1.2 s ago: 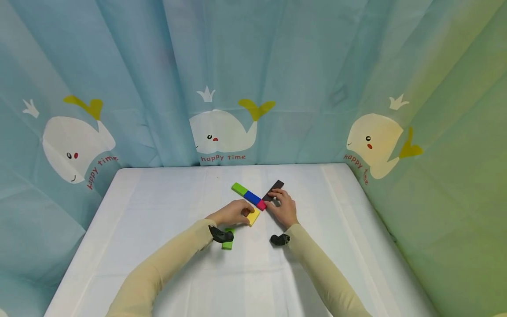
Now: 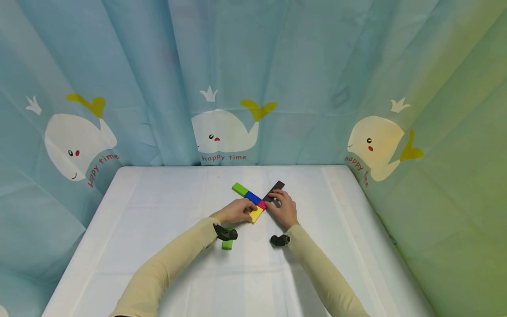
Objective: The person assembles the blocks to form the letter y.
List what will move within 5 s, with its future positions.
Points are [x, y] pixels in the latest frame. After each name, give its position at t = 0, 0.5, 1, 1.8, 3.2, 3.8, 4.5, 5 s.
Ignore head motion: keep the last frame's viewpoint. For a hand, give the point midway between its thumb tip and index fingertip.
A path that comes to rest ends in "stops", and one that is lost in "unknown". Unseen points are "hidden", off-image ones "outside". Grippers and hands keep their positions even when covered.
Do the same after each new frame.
green rectangular block: [227, 243] [227, 243] [227, 243] [227, 243] [227, 243] [229, 238] [234, 236] [243, 227]
left hand: [265, 215] [264, 215] [265, 215] [264, 215] [248, 215] [242, 239] [245, 238] [251, 229]

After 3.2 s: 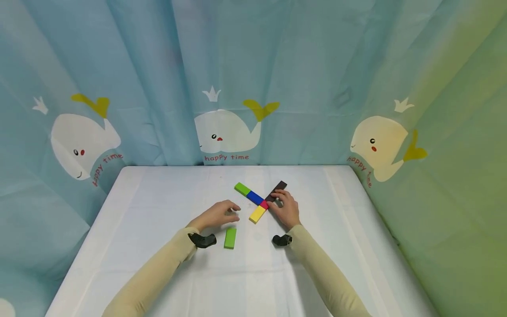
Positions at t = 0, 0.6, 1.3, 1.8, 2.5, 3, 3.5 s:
green rectangular block: [231, 238] [231, 238] [236, 235] [245, 227] stops
left hand: [250, 215] [244, 239] [247, 238] [253, 229] stops

